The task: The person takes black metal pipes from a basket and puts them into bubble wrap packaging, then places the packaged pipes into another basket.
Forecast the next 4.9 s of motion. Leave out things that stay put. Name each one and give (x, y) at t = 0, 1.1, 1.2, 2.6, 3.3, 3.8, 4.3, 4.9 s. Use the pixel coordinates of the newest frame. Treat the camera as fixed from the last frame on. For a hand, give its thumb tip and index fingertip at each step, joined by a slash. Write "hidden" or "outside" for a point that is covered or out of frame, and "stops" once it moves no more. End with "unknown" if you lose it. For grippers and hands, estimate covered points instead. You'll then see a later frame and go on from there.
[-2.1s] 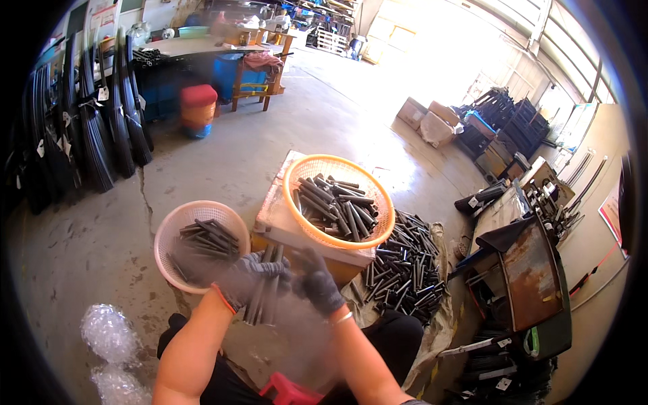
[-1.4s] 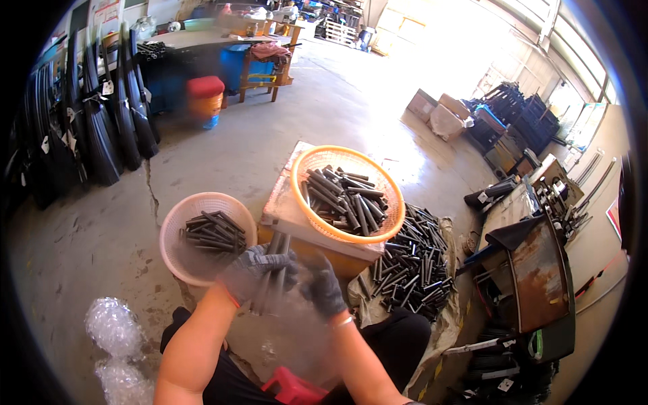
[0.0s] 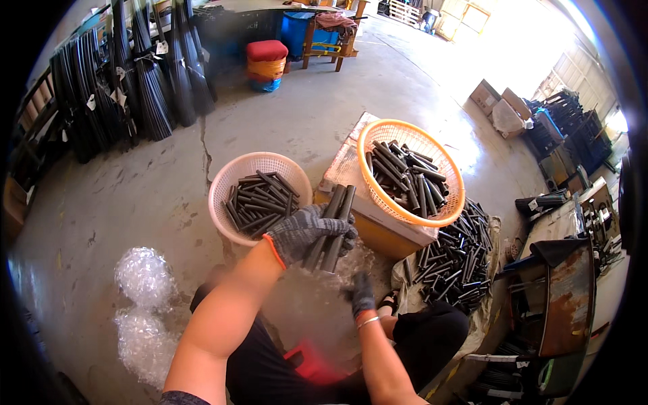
bunch of black metal pipes: (331, 229) (338, 222) (336, 222) (332, 208) (341, 198) (328, 201) (338, 198) (332, 189)
left hand: (346, 223)/(352, 220) (352, 219)/(357, 216) (352, 223)/(356, 220) (343, 217)/(349, 213) (348, 210)/(356, 205) (342, 216)/(347, 213) (343, 219)/(348, 216) (335, 214)/(343, 210)
right hand: (360, 271)/(357, 271) (332, 254)/(336, 240) (335, 289)/(337, 284) (336, 246)/(331, 247) (350, 228)/(341, 224) (353, 280)/(360, 275) (345, 308)/(345, 303) (330, 245)/(329, 235)

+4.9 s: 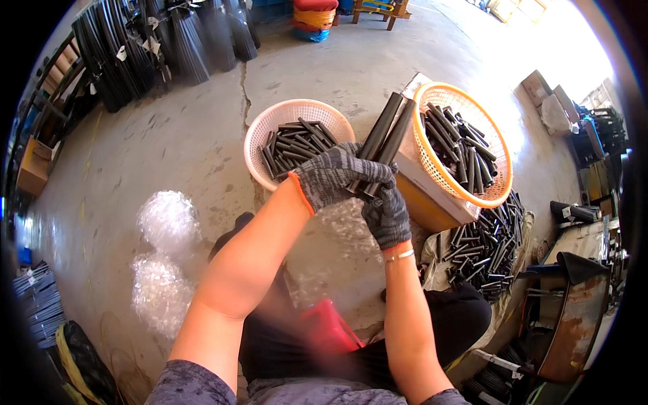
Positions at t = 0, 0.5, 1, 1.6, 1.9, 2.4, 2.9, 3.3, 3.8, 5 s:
bunch of black metal pipes: (382, 145) (388, 148) (392, 146) (390, 146) (400, 145) (410, 151) (381, 120) (352, 120) (335, 103) (337, 116)
left hand: (386, 171)/(394, 168) (393, 176)/(397, 177) (394, 181)/(398, 179) (391, 178)/(397, 176) (400, 185)/(402, 186) (407, 198)/(404, 187) (400, 151)/(396, 147) (376, 138)/(378, 140) (371, 129)/(369, 133) (357, 128)/(363, 121)
right hand: (369, 205)/(368, 194) (385, 228)/(384, 221) (364, 283)/(365, 279) (375, 209)/(368, 204) (370, 284)/(376, 279) (391, 208)/(385, 196) (376, 239)/(374, 238) (373, 241)/(379, 232) (361, 270)/(363, 268) (368, 227)/(379, 217)

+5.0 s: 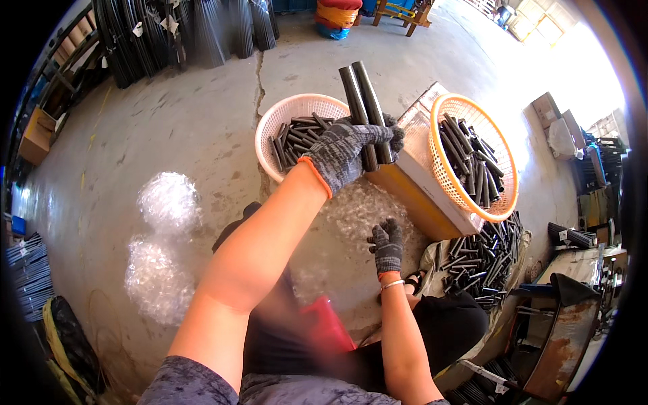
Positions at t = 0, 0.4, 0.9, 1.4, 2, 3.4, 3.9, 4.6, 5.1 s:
bunch of black metal pipes: (368, 115) (411, 176) (409, 225) (348, 258) hidden hidden hidden hidden hidden
bunch of black metal pipes: hidden hidden hidden hidden hidden (480, 181) (480, 181) (498, 186) (407, 192)
left hand: (386, 130)/(392, 124) (412, 203)/(412, 193) (398, 240)/(400, 223) (377, 127)/(361, 99) (374, 117)/(361, 102) (396, 165)/(391, 141) (402, 177)/(399, 153) (404, 183)/(404, 165) (426, 192)/(428, 183)
right hand: (376, 229)/(386, 221) (379, 222)/(399, 207) (378, 221)/(381, 209) (340, 260)/(339, 265) (331, 285)/(345, 280) (464, 193)/(480, 168) (466, 191)/(482, 173) (506, 191)/(500, 191) (382, 231)/(383, 207)

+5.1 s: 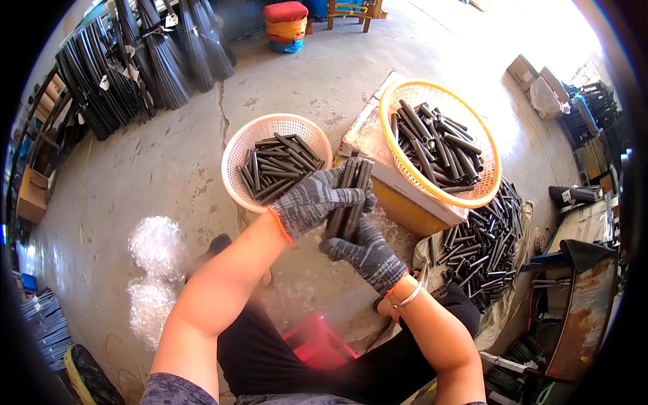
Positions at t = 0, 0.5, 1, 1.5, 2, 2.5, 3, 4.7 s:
bunch of black metal pipes: (348, 200) (343, 243) (338, 250) (345, 245) (347, 244) (330, 261) (329, 259) (286, 206)
left hand: (363, 197)/(371, 185) (351, 252)/(355, 243) (364, 252)/(371, 245) (363, 252)/(368, 245) (361, 256)/(366, 248) (343, 279)/(353, 268) (339, 279)/(346, 270) (306, 167)/(319, 170)
right hand: (329, 246)/(330, 220) (380, 236)/(367, 202) (365, 232)/(361, 216) (398, 209)/(396, 198) (440, 185)/(433, 179) (365, 266)/(364, 250) (432, 203)/(425, 199) (341, 261)/(342, 252)

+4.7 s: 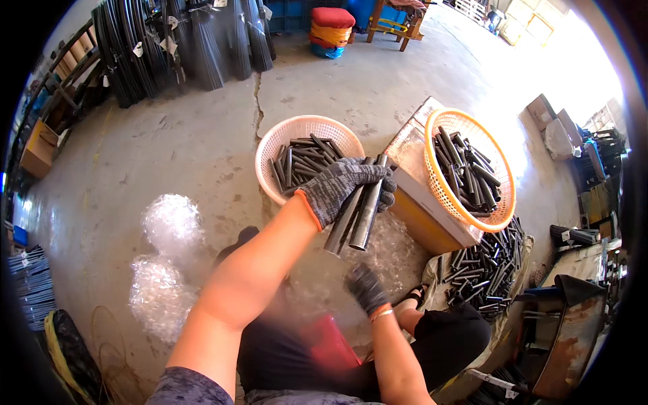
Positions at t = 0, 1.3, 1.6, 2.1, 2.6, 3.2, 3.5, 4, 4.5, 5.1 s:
bunch of black metal pipes: (358, 206) (379, 207) (400, 206) (380, 205) (390, 215) (394, 208) (395, 209) (390, 199) (399, 205) (399, 191)
left hand: (386, 173)/(394, 178) (409, 175)/(415, 180) (404, 172)/(413, 180) (414, 175)/(421, 182) (416, 181)/(423, 191) (424, 204)/(428, 200) (422, 199)/(427, 199) (414, 192)/(419, 193) (418, 202)/(421, 202) (418, 189)/(423, 191)
right hand: (370, 267)/(369, 258) (370, 267)/(373, 259) (370, 291)/(381, 280) (368, 273)/(370, 269) (422, 210)/(413, 186) (386, 266)/(390, 259) (411, 209)/(399, 200) (377, 278)/(382, 270) (369, 271)/(370, 266) (402, 217)/(399, 200)

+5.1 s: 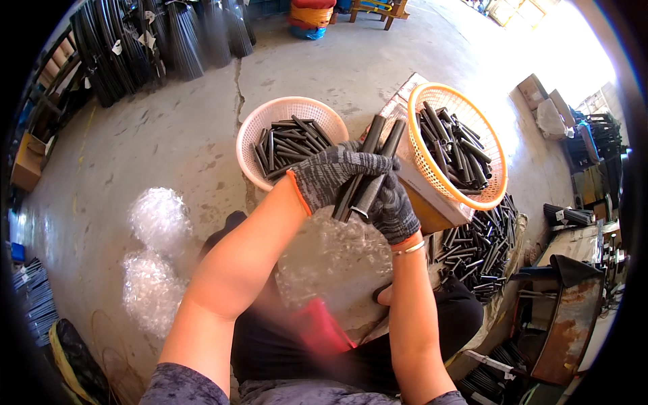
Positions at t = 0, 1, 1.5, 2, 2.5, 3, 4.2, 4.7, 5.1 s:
bunch of black metal pipes: (369, 169) (362, 158) (377, 159) (367, 147) (374, 149) (377, 144) (382, 143) (382, 143) (391, 155)
left hand: (386, 165)/(393, 168) (377, 163)/(386, 165) (387, 163)/(397, 165) (376, 159)/(384, 159) (380, 157)/(391, 163) (384, 162)/(393, 164) (387, 163)/(395, 165) (382, 166)/(389, 169) (390, 183)/(395, 182)
right hand: (375, 196)/(372, 178) (345, 272)/(348, 269) (393, 181)/(376, 166) (341, 297)/(349, 284) (370, 202)/(365, 209) (366, 223)/(365, 218) (373, 198)/(365, 206) (364, 236)/(367, 231) (351, 250)/(354, 248)

